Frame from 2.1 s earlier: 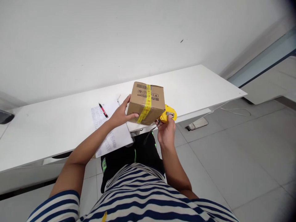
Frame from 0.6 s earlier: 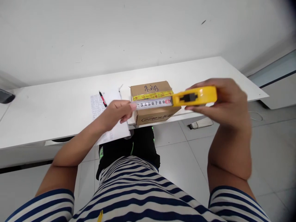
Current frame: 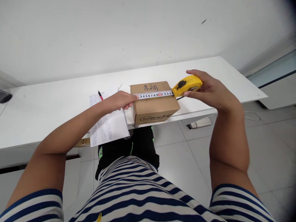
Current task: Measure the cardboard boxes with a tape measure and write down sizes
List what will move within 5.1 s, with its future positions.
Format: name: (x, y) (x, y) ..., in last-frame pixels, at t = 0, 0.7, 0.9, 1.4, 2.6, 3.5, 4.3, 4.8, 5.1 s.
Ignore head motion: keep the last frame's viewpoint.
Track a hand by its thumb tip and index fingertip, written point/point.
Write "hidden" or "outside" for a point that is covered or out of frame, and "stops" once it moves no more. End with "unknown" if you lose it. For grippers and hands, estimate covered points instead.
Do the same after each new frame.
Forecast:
yellow tape measure: (187, 86) (189, 87) (190, 88) (181, 125) (92, 101) (94, 100) (97, 100) stops
red and black pen: (101, 96) (101, 96) (101, 96) (101, 96) (101, 96) (124, 92) (114, 98) (116, 95) (116, 95)
left hand: (141, 97)/(130, 107) (139, 98)/(130, 108) (139, 99)/(129, 109) (126, 123)/(117, 130) (91, 91)/(93, 94) (93, 92)/(94, 95) (96, 89)/(99, 95) stops
right hand: (182, 95)/(184, 73) (184, 96)/(186, 76) (183, 98)/(187, 76) (171, 133)/(184, 122) (116, 100)/(117, 101) (118, 94)/(118, 91) (105, 101)/(108, 99) (112, 100)/(113, 102) (112, 101)/(113, 103)

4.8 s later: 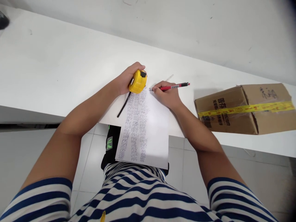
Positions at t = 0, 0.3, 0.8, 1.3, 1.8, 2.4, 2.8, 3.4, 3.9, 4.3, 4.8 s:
cardboard box with yellow tape: (246, 110) (246, 110) (246, 110) (246, 110) (246, 110) (246, 110) (246, 110) (240, 101) outside stops
yellow tape measure: (138, 81) (138, 82) (138, 81) (139, 81) (139, 82) (139, 83) (135, 81) (118, 50) (254, 125) outside outside
red and black pen: (170, 87) (170, 87) (171, 87) (172, 87) (172, 87) (172, 86) (153, 88) (139, 78) stops
left hand: (145, 67)/(142, 76) (145, 66)/(142, 75) (145, 66)/(142, 75) (145, 65)/(142, 75) (144, 66)/(142, 75) (146, 69)/(143, 76) (144, 67)/(141, 74) (119, 26)/(123, 37) unknown
right hand: (153, 89)/(153, 91) (153, 89)/(153, 92) (154, 89)/(154, 92) (155, 90)/(155, 92) (155, 90)/(155, 92) (156, 90)/(157, 93) (155, 83)/(149, 77) outside/(269, 107) (208, 151)/(278, 142) outside outside

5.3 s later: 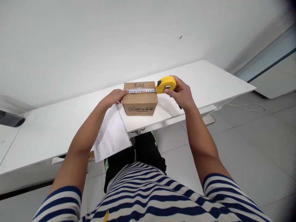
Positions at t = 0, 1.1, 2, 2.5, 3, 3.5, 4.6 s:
yellow tape measure: (166, 84) (166, 86) (166, 86) (155, 115) (137, 110) (137, 109) (140, 107)
left hand: (127, 90)/(124, 97) (128, 90)/(123, 99) (129, 90)/(124, 99) (117, 79)/(113, 84) (143, 78)/(142, 80) (143, 81)/(142, 85) (141, 77)/(141, 82)
right hand: (163, 92)/(166, 78) (163, 93)/(165, 81) (163, 93)/(165, 81) (146, 122)/(156, 113) (132, 110)/(142, 96) (132, 109)/(139, 95) (133, 107)/(139, 98)

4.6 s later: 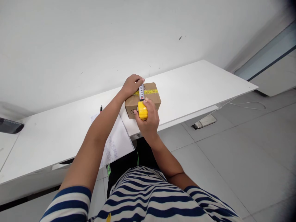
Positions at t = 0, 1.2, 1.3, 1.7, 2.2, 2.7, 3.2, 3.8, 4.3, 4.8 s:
cardboard box with yellow tape: (143, 98) (145, 105) (147, 104) stops
yellow tape measure: (142, 110) (177, 103) (179, 102) (165, 128) (190, 93) (173, 89) (173, 89) (155, 140) (97, 141) (87, 116)
left hand: (143, 80)/(142, 84) (133, 118)/(130, 105) (131, 114)/(128, 103) (145, 125)/(142, 127) (122, 89)/(118, 98) (133, 93)/(128, 101) (133, 93)/(128, 102) (124, 131)/(117, 139) (87, 129)/(101, 131) (79, 110)/(85, 111)
right hand: (136, 111)/(142, 102) (175, 104)/(171, 98) (177, 104)/(179, 96) (159, 137)/(166, 119) (182, 104)/(200, 86) (170, 96)/(178, 79) (170, 97)/(178, 79) (153, 145)/(161, 129) (103, 150)/(94, 143) (110, 112)/(106, 110)

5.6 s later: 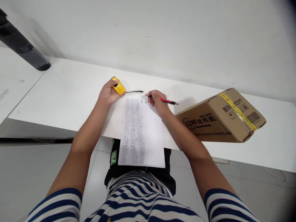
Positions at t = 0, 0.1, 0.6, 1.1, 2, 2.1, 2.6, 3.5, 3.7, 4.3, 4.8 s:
yellow tape measure: (118, 86) (119, 86) (128, 87) (128, 87) (129, 87) (129, 87) (129, 88) (127, 86) (128, 85) (264, 154) (293, 140)
red and black pen: (164, 100) (155, 103) (156, 101) (157, 102) (158, 101) (158, 101) (159, 99) (141, 107) (144, 106) stops
left hand: (118, 82)/(114, 81) (120, 82)/(116, 81) (129, 83)/(125, 80) (130, 82)/(128, 80) (131, 82)/(129, 82) (131, 82)/(129, 82) (131, 82)/(129, 82) (130, 81)/(128, 80) (130, 80)/(128, 79) (294, 141)/(239, 127) (246, 63)/(226, 67)
right hand: (151, 90)/(148, 95) (144, 94)/(144, 100) (145, 95)/(149, 103) (145, 95)/(150, 104) (146, 95)/(151, 103) (146, 95)/(152, 103) (147, 95)/(152, 103) (145, 101)/(138, 95) (148, 107)/(145, 92) (217, 149)/outside outside

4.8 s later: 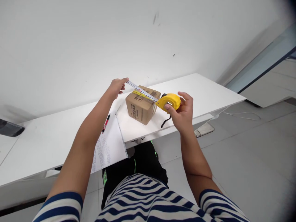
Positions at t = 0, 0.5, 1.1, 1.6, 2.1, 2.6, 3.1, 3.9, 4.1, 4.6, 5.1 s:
cardboard box with yellow tape: (142, 105) (142, 105) (142, 105) (142, 105) (142, 105) (142, 105) (142, 105) (145, 102) (139, 97) (140, 114) (134, 113)
yellow tape measure: (168, 102) (164, 100) (170, 97) (159, 75) (152, 82) (158, 83) (147, 132) (151, 140) (155, 140) (164, 126) (150, 128)
left hand: (130, 80)/(125, 85) (140, 92)/(131, 92) (131, 87)/(125, 93) (140, 109)/(135, 114) (141, 104)/(136, 116) (138, 106)/(135, 112) (122, 139)/(116, 148) (149, 110)/(146, 95) (135, 98)/(131, 95) (130, 113)/(125, 109) (142, 129)/(136, 135)
right hand: (165, 107)/(175, 92) (162, 103)/(165, 92) (170, 100)/(179, 86) (161, 72)/(161, 67) (154, 79)/(154, 75) (162, 81)/(162, 74) (147, 141)/(147, 120) (156, 140)/(152, 127) (160, 141)/(155, 128) (167, 128)/(167, 118) (150, 142)/(155, 120)

